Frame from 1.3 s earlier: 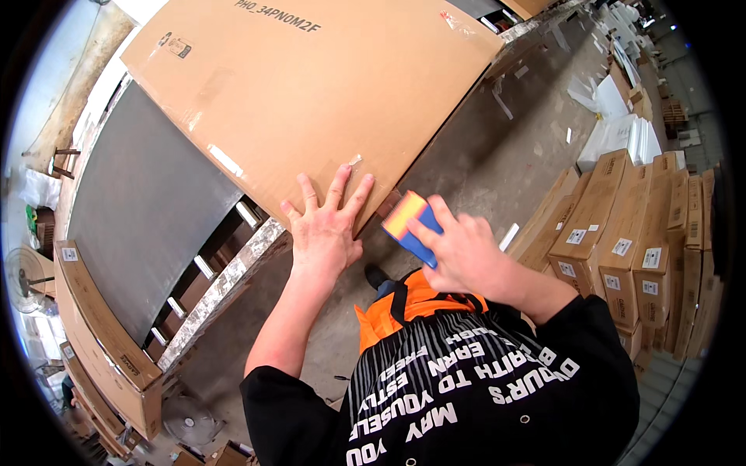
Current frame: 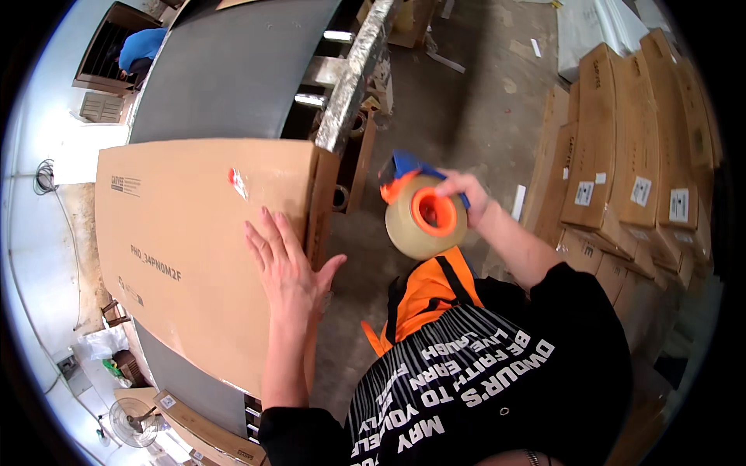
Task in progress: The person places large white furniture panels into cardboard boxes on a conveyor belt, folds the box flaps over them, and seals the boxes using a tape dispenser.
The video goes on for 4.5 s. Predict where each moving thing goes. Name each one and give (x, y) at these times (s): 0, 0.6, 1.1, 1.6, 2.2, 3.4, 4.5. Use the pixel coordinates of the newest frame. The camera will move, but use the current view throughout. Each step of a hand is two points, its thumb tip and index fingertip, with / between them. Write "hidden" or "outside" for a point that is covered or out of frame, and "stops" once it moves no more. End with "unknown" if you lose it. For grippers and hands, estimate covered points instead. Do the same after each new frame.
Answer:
blue and orange tape dispenser: (422, 207) (390, 241) (325, 299) (314, 385) (312, 450) (322, 440) (280, 419)
left hand: (331, 253)/(278, 216) (324, 228)/(273, 197) (330, 181)/(332, 177) (311, 298)/(305, 287) (308, 396)/(308, 381) (293, 412)/(281, 391) (291, 415)/(293, 405)
right hand: (443, 189)/(404, 179) (407, 251)/(370, 233) (344, 297)/(328, 258) (330, 372)/(319, 338) (313, 437)/(307, 420) (314, 413)/(304, 394) (272, 409)/(267, 402)

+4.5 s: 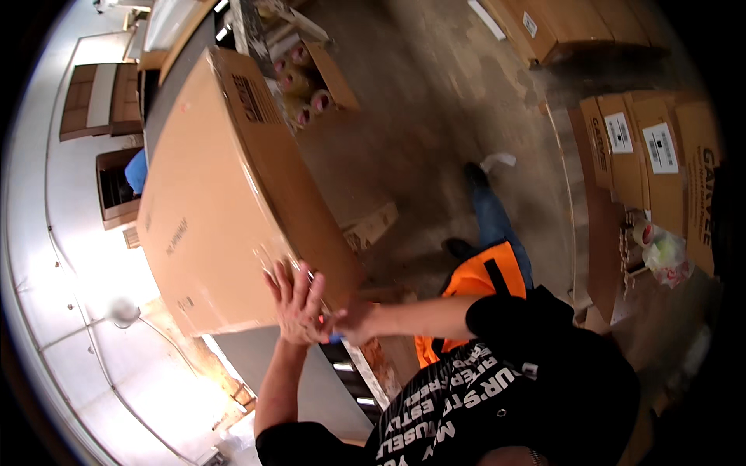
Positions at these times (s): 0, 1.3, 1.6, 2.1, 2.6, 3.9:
large printed cardboard box: (221, 204) (221, 204) (221, 204) (221, 204) (221, 204) (233, 259)
blue and orange tape dispenser: (338, 330) (236, 38) (221, 61) (313, 76) (274, 56) (180, 43)
left hand: (346, 312)/(321, 275) (265, 75)/(213, 95) (249, 75)/(210, 102) (255, 99)/(210, 103) (255, 98)/(251, 106) (265, 198)/(246, 225)
right hand: (348, 338)/(338, 332) (271, 46)/(260, 53) (247, 77)/(242, 102) (335, 65)/(339, 81) (301, 59)/(290, 83) (212, 119)/(208, 123)

